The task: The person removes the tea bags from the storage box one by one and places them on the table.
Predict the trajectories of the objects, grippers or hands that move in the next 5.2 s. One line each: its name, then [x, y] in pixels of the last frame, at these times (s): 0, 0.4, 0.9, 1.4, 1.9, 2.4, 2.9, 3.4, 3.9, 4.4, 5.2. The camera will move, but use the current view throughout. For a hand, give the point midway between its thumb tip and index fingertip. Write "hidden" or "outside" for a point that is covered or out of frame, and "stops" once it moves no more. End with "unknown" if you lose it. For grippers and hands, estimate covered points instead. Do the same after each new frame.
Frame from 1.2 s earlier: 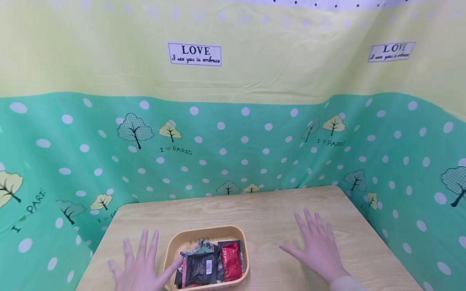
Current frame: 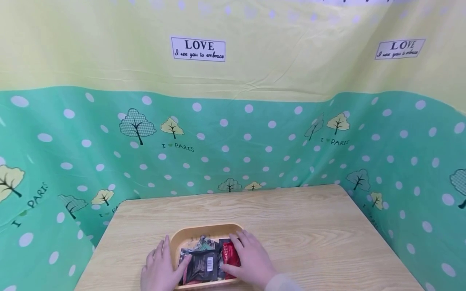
red foil tea packet: [229, 255] [229, 255] [227, 257] [225, 257] [225, 255] [226, 250] [233, 241] [247, 230] [258, 229] [260, 238] [257, 240]
left hand: [173, 249] [171, 254] [165, 262] [167, 272] stops
right hand: [223, 252] [223, 255] [221, 259] [221, 259] [219, 257] [219, 251] [225, 241] [241, 230] [253, 229] [256, 237] [252, 241]

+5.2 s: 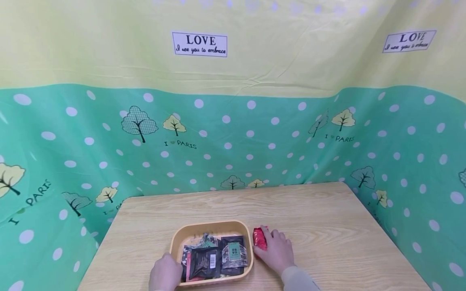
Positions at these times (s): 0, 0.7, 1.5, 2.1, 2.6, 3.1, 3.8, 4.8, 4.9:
right hand: [254, 239] [254, 240] [254, 234] [249, 228] [233, 235] [219, 242] [207, 253] [205, 258] [205, 258]

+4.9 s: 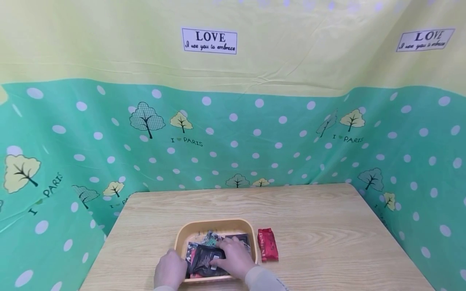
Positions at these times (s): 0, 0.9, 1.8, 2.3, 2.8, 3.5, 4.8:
black tea packet with barcode: [208, 260] [208, 260] [208, 253] [217, 239] [233, 230] [260, 225] [291, 242]
right hand: [209, 256] [212, 253] [214, 247] [224, 237] [241, 233] [268, 230] [303, 247]

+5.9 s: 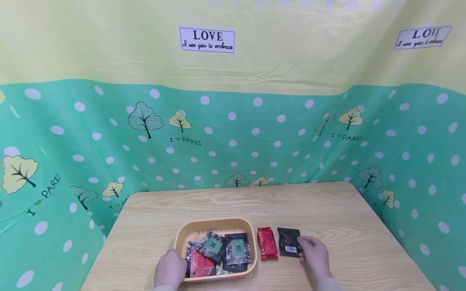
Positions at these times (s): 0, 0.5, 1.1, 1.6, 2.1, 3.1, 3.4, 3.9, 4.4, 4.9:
black tea packet with green label: [238, 249] [238, 249] [238, 249] [233, 248] [232, 248] [232, 246] [232, 246] [235, 236] [239, 233] [248, 231]
right hand: [300, 241] [268, 229] [234, 241] [227, 254] [228, 259] [230, 250] [231, 250] [234, 246] [243, 236] [257, 233]

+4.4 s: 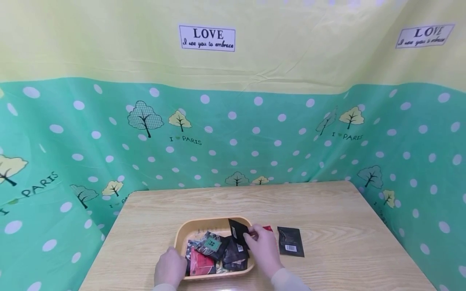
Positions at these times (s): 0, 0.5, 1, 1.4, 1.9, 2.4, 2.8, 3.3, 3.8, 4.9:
black tea packet with green label: [239, 233] [248, 230] [262, 231] [277, 230] [294, 229] [305, 232] [314, 235] [319, 238] [318, 240] [315, 240]
right hand: [243, 235] [257, 233] [268, 236] [284, 236] [300, 234] [312, 240] [323, 243] [329, 246] [328, 248] [330, 251]

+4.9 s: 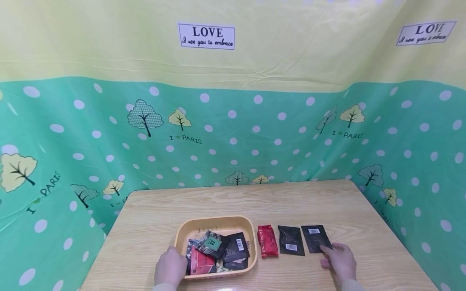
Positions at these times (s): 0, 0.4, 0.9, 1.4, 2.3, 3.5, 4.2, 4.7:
right hand: [331, 250] [328, 247] [301, 232] [256, 237] [218, 251] [215, 256] [216, 254] [217, 250]

